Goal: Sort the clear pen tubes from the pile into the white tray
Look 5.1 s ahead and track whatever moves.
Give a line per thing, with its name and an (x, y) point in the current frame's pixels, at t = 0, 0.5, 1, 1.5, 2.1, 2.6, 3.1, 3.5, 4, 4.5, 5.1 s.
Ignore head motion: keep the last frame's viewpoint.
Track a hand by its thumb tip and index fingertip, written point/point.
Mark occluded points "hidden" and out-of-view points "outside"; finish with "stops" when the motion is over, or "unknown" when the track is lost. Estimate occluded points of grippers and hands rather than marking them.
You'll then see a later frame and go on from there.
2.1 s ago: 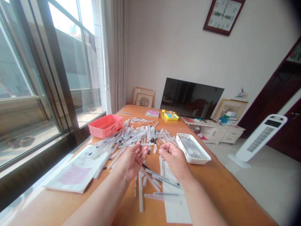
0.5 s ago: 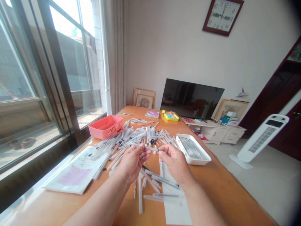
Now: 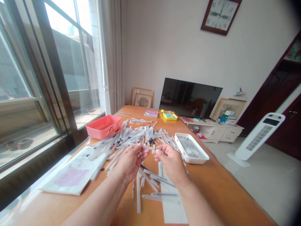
clear pen tube: (149, 148) (149, 148) (150, 148) (150, 148) (151, 148) (151, 148) (149, 147) (149, 148) (148, 146) (149, 147) (155, 150)
left hand: (143, 145)/(142, 147) (143, 145)/(142, 146) (144, 145)/(143, 147) (144, 145)/(143, 147) (146, 145)/(146, 147) (147, 145)/(148, 146) (144, 144)/(143, 147) (144, 144)/(145, 147) (148, 144)/(148, 145) (147, 144)/(148, 145) (150, 154)/(152, 151)
right hand: (157, 149)/(157, 149) (159, 149)/(158, 152) (162, 145)/(160, 157) (160, 148)/(160, 154) (164, 144)/(157, 154) (158, 147)/(156, 157) (159, 150)/(157, 150) (158, 150)/(157, 156) (159, 147)/(160, 156) (162, 146)/(161, 153) (164, 145)/(164, 151)

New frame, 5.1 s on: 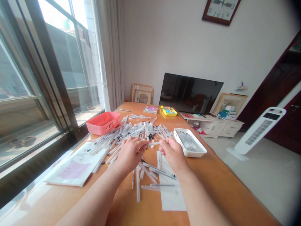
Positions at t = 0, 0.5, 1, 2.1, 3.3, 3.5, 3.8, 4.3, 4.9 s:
clear pen tube: (153, 144) hidden hidden hidden (145, 143) (146, 143) (146, 143) (147, 143) (148, 145)
left hand: (148, 148)/(150, 145) (136, 137)/(134, 138) (130, 137)/(129, 137) (132, 138)/(131, 135) (142, 139)/(138, 140) (141, 139)/(138, 138) (142, 139)/(140, 140) (144, 139)/(143, 141) (144, 140)/(142, 142)
right hand: (162, 139)/(161, 145) (162, 140)/(162, 141) (156, 143)/(155, 144) (152, 139)/(150, 137) (152, 143)/(152, 146) (152, 143)/(151, 145) (153, 143)/(152, 146) (152, 143)/(151, 147) (152, 146)/(150, 150)

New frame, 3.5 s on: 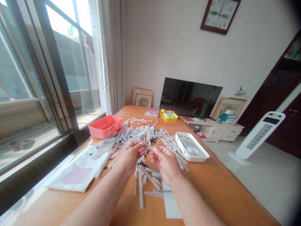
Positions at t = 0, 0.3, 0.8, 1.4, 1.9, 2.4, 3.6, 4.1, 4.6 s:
clear pen tube: (149, 148) (149, 147) (150, 148) (151, 150) (180, 141) hidden hidden hidden hidden
left hand: (145, 143)/(142, 142) (146, 143)/(144, 144) (148, 143)/(146, 145) (148, 144)/(146, 146) (148, 143)/(147, 145) (146, 143)/(144, 144) (146, 148)/(143, 147) (138, 146)/(137, 144) (133, 147)/(134, 144)
right hand: (155, 148)/(155, 150) (157, 147)/(155, 150) (156, 147)/(155, 151) (155, 150)/(154, 154) (181, 143)/(180, 144) (191, 149)/(191, 149) (168, 149)/(167, 150) (168, 150)/(166, 151) (169, 153)/(167, 154)

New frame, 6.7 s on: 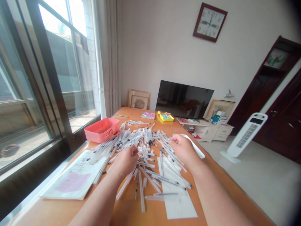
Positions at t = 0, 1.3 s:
left hand: (134, 155)/(137, 154) (123, 147)/(123, 145)
right hand: (172, 143)/(171, 144) (165, 154)/(165, 153)

